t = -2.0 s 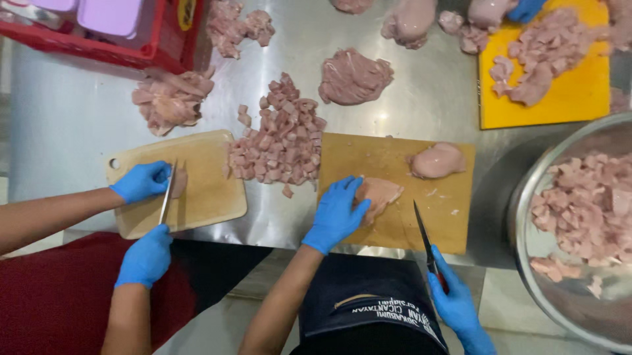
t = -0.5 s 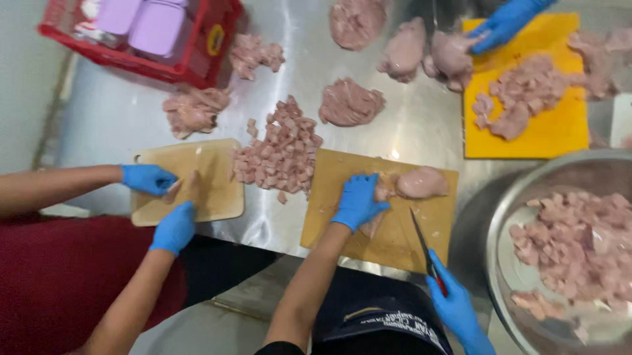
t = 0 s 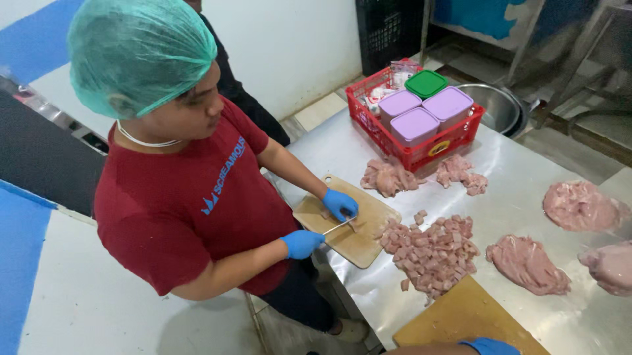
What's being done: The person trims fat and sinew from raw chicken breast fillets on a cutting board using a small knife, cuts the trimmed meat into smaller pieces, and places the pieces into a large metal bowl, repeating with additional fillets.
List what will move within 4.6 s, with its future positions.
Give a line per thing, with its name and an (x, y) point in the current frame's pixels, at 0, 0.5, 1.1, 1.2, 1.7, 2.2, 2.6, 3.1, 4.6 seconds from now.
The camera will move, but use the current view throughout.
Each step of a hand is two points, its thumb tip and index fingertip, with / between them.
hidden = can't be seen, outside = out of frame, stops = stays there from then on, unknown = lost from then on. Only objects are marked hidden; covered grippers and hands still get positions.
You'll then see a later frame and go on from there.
left hand: outside outside outside/(492, 343) outside/(487, 342) outside/(479, 333) outside outside/(491, 342) outside outside

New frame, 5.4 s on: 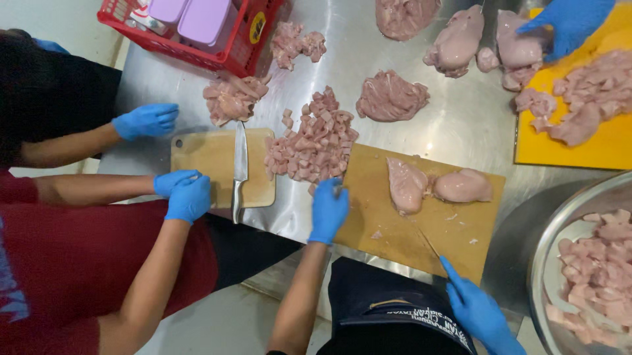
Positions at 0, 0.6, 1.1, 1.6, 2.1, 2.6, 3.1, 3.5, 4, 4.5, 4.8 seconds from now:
small knife with red and black handle: (438, 257) (475, 267) (474, 260) (469, 245) (466, 243) (461, 253) (454, 252) (454, 248) (419, 212) (409, 209) (410, 213)
tapered raw chicken fillet: (406, 184) (419, 173) (403, 214) (413, 189) (421, 194) (413, 195) (417, 192) (408, 198) (417, 202) stops
left hand: (348, 188)/(339, 179) (423, 183)/(412, 174) (419, 202)/(418, 200) (416, 194)/(396, 172) (424, 183)/(416, 172) (418, 186)/(418, 163) (417, 190)/(412, 180) (395, 191)/(390, 176) (407, 182)/(405, 170) (400, 187)/(395, 176) (401, 189)/(398, 179)
right hand: (450, 289)/(447, 259) (471, 274)/(481, 248) (467, 266)/(477, 240) (461, 252)/(470, 227) (457, 249)/(467, 223) (459, 281)/(469, 253) (453, 282)/(462, 253) (453, 279)/(462, 250) (412, 247)/(426, 219) (401, 246)/(416, 219) (401, 252)/(417, 224)

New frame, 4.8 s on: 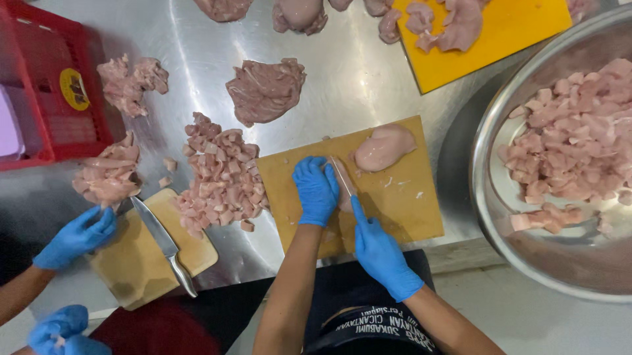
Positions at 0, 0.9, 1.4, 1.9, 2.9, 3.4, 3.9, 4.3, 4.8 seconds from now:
small knife with red and black handle: (348, 189) (348, 192) (346, 187) (359, 203) (399, 246) (383, 205) (374, 211) (373, 207) (377, 201)
tapered raw chicken fillet: (342, 183) (344, 186) (345, 184) (346, 186) (342, 181) (348, 177) (348, 178) (352, 174) (345, 166)
left hand: (330, 166)/(321, 159) (334, 171)/(326, 164) (334, 172)/(325, 164) (333, 170)/(324, 163) (332, 165)/(314, 152) (337, 166)/(333, 148) (339, 165)/(343, 150) (357, 166)/(347, 144) (337, 159)/(318, 157)
right hand: (359, 231)/(359, 197) (357, 227)/(354, 193) (365, 226)/(357, 196) (378, 240)/(366, 207) (423, 288)/(411, 255) (393, 243)/(391, 210) (387, 249)/(383, 218) (388, 244)/(382, 212) (392, 238)/(385, 208)

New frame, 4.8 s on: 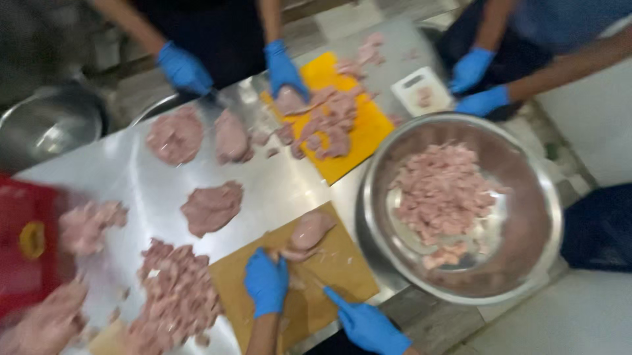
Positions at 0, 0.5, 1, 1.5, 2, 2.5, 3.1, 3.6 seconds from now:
small knife with red and black handle: (320, 283) (324, 280) (329, 277) (277, 276) (273, 270) (284, 280) (273, 261) (309, 266)
tapered raw chicken fillet: (288, 260) (280, 255) (272, 249) (268, 268) (270, 267) (273, 268) (273, 263) (281, 256)

